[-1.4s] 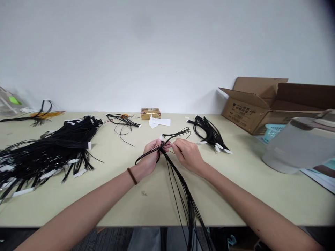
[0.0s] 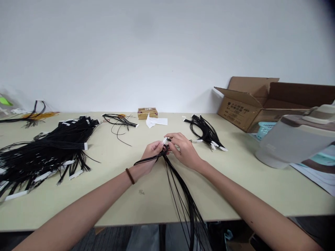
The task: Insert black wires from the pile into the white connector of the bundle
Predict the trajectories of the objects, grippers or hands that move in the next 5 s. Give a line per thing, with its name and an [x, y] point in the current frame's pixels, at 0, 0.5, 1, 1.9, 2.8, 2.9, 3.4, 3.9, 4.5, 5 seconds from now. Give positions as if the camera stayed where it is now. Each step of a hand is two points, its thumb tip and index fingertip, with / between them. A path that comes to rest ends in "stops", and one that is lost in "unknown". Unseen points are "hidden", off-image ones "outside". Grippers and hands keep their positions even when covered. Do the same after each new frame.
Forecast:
left hand: [167, 143]/[168, 150] [168, 143]/[168, 151] [169, 143]/[167, 150] [167, 142]/[166, 150] [168, 142]/[164, 151] [167, 142]/[165, 151] [168, 143]/[167, 151] [163, 143]/[163, 144] [162, 140]/[163, 142] [165, 143]/[164, 144]
right hand: [170, 143]/[169, 149] [171, 143]/[170, 151] [172, 142]/[171, 153] [170, 142]/[170, 149] [171, 142]/[168, 147] [170, 142]/[169, 149] [169, 143]/[169, 150] [184, 132]/[183, 130] [175, 145]/[167, 145] [170, 150]/[164, 151]

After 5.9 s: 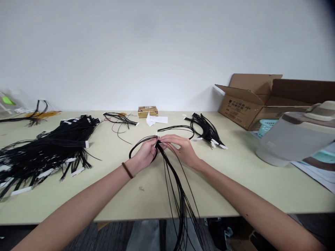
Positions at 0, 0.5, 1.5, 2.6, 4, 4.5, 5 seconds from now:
left hand: [160, 139]/[160, 139] [156, 139]/[159, 139] [160, 140]/[160, 139] [160, 139]/[161, 139] [162, 137]/[168, 140] [164, 139]/[168, 144] [166, 141]/[167, 148]
right hand: [166, 145]/[161, 145] [209, 113]/[204, 111] [173, 139]/[170, 140] [175, 136]/[173, 138] [171, 138]/[171, 142] [171, 139]/[172, 143] [170, 142]/[169, 145]

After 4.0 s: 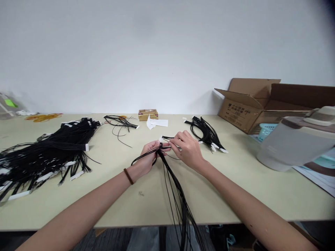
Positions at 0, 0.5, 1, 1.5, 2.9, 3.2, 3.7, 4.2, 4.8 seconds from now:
left hand: [162, 141]/[168, 144] [164, 142]/[168, 147] [166, 145]/[167, 152] [166, 145]/[169, 151] [159, 141]/[160, 142] [158, 142]/[159, 142] [162, 146]/[161, 145] unknown
right hand: [171, 142]/[171, 145] [171, 143]/[172, 147] [170, 146]/[169, 149] [170, 145]/[169, 149] [172, 146]/[169, 150] [170, 148]/[164, 148] [162, 157]/[155, 156] [163, 157]/[161, 159] [168, 155]/[162, 155]

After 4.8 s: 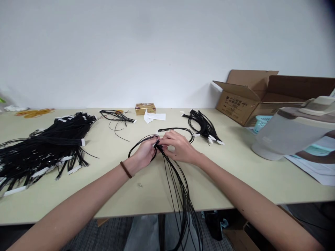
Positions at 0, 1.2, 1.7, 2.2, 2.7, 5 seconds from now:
right hand: [166, 148]/[159, 148] [165, 142]/[162, 141] [164, 143]/[162, 142] [164, 143]/[161, 141] [163, 146]/[163, 148] [163, 147]/[165, 147]

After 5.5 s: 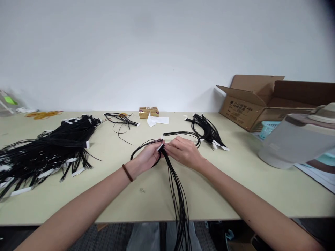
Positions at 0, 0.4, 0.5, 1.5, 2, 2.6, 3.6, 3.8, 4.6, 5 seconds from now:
black wire bundle with white connectors: [162, 149] [162, 149] [162, 149] [159, 146] [159, 146] [160, 146] [157, 146] [156, 146] [161, 147] [161, 148]
left hand: [166, 143]/[166, 144] [165, 143]/[166, 143] [165, 143]/[165, 143] [161, 138]/[161, 140] [161, 138]/[162, 139] [161, 139]/[162, 138] [160, 138]/[160, 139] [159, 138]/[158, 139] [163, 137]/[167, 142] [162, 135]/[168, 140]
right hand: [167, 149]/[168, 150] [167, 149]/[168, 150] [167, 149]/[168, 150] [173, 148]/[174, 140] [172, 147]/[174, 140] [169, 149]/[165, 147] [204, 116]/[200, 121] [217, 110]/[212, 113] [173, 142]/[172, 143] [173, 141]/[174, 144]

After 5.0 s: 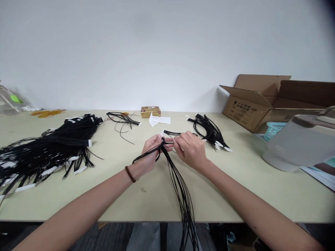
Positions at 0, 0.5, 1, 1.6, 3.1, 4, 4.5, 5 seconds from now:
left hand: [164, 134]/[170, 140] [165, 136]/[168, 142] [167, 138]/[169, 145] [169, 141]/[170, 148] [165, 137]/[165, 140] [164, 138]/[163, 139] [166, 139]/[166, 140] [164, 138]/[164, 139]
right hand: [175, 141]/[176, 144] [173, 142]/[176, 148] [173, 141]/[175, 144] [175, 142]/[174, 146] [182, 134]/[180, 130] [171, 149]/[164, 150] [172, 147]/[168, 149] [173, 145]/[166, 143]

